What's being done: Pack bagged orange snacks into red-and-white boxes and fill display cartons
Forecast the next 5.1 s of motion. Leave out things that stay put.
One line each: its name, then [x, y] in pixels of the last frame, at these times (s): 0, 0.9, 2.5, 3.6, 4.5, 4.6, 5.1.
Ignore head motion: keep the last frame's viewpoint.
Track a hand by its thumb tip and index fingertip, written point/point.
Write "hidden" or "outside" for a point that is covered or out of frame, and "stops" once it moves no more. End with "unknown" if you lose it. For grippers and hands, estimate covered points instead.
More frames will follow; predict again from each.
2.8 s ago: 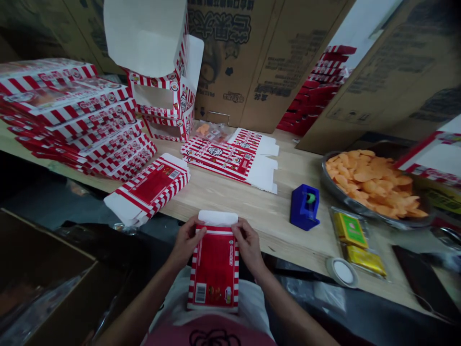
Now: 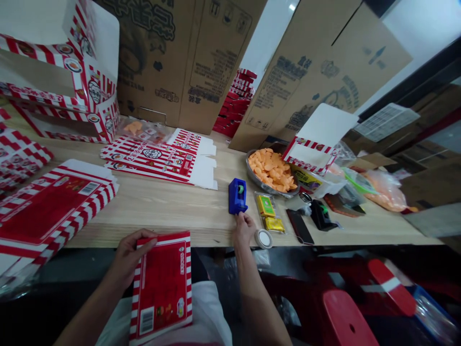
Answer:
red-and-white striped snack box: [163, 285] [173, 293] hidden outside stops
red-and-white striped snack box: [50, 210] [50, 210] [50, 210] [17, 216] [149, 237] [150, 243] [153, 268]
left hand: [159, 241]/[154, 240] [177, 249]/[175, 248] unknown
right hand: [241, 212]/[238, 215] [181, 255]/[178, 245] [143, 202]/[142, 199] [11, 156]/[34, 165] [169, 213]/[171, 206] [175, 210]/[182, 201] [177, 223]/[175, 220]

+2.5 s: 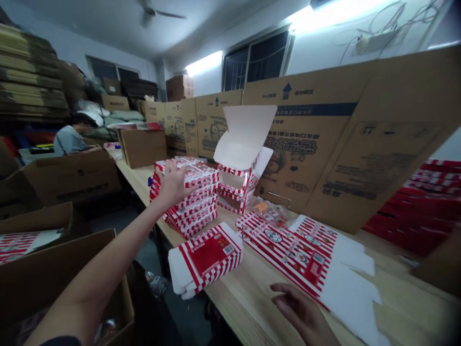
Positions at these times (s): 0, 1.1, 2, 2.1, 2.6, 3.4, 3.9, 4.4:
red-and-white striped snack box: [207, 254] [219, 259] outside outside outside outside outside outside
right hand: [274, 296]/[269, 288] [228, 227]/[230, 232] [304, 338]/[303, 326] [311, 340]/[320, 332] outside outside outside outside

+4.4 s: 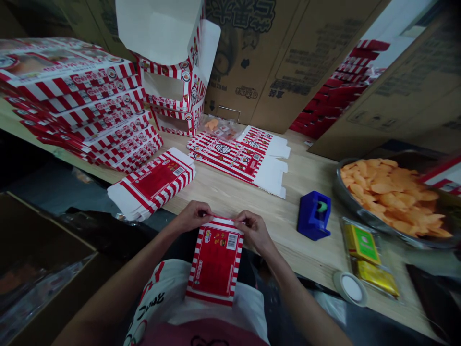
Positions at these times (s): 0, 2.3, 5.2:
red-and-white striped snack box: [216, 261] [225, 262] hidden
clear bag of orange snacks: [219, 127] [219, 127] [237, 162]
left hand: [213, 219]/[212, 222] [225, 226]/[220, 220] unknown

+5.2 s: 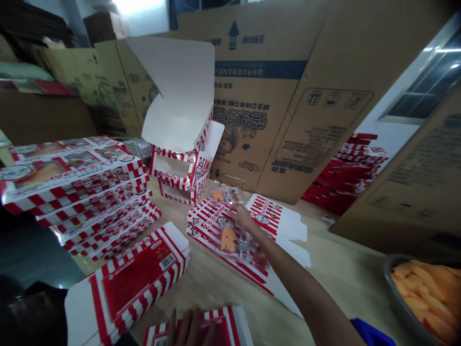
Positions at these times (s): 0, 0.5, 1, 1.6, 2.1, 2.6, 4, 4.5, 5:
clear bag of orange snacks: [226, 196] [225, 195] [236, 198] outside outside hidden hidden hidden hidden
right hand: [228, 210]/[228, 211] [215, 190]/[216, 187] [243, 187]/[238, 186] [258, 331]/[242, 313] outside/[297, 332] outside unknown

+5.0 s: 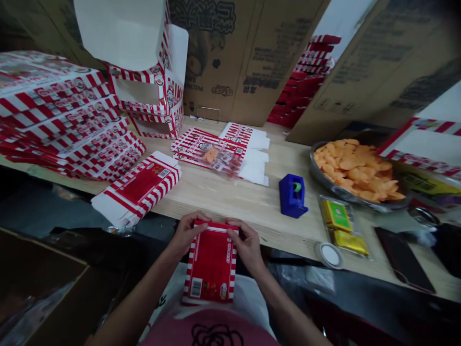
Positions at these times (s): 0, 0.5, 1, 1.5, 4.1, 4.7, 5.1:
red-and-white striped snack box: [212, 262] [213, 253] [212, 246] [216, 257] outside outside outside
right hand: [229, 229]/[227, 224] [292, 208]/[290, 205] [306, 201]/[301, 204] [296, 212]/[291, 217] unknown

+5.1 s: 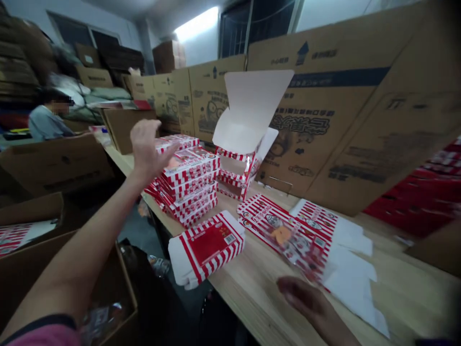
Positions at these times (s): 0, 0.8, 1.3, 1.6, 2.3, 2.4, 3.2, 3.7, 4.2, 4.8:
red-and-white striped snack box: [207, 245] [210, 241] [254, 313] [297, 343] outside outside outside outside outside outside
left hand: [180, 152]/[163, 132] [216, 248]/[206, 215] [242, 311]/[249, 304] outside outside outside/[257, 312] [268, 340]/[262, 323] outside outside outside
right hand: [285, 295]/[278, 287] [221, 217]/[223, 219] [308, 298]/[311, 268] unknown

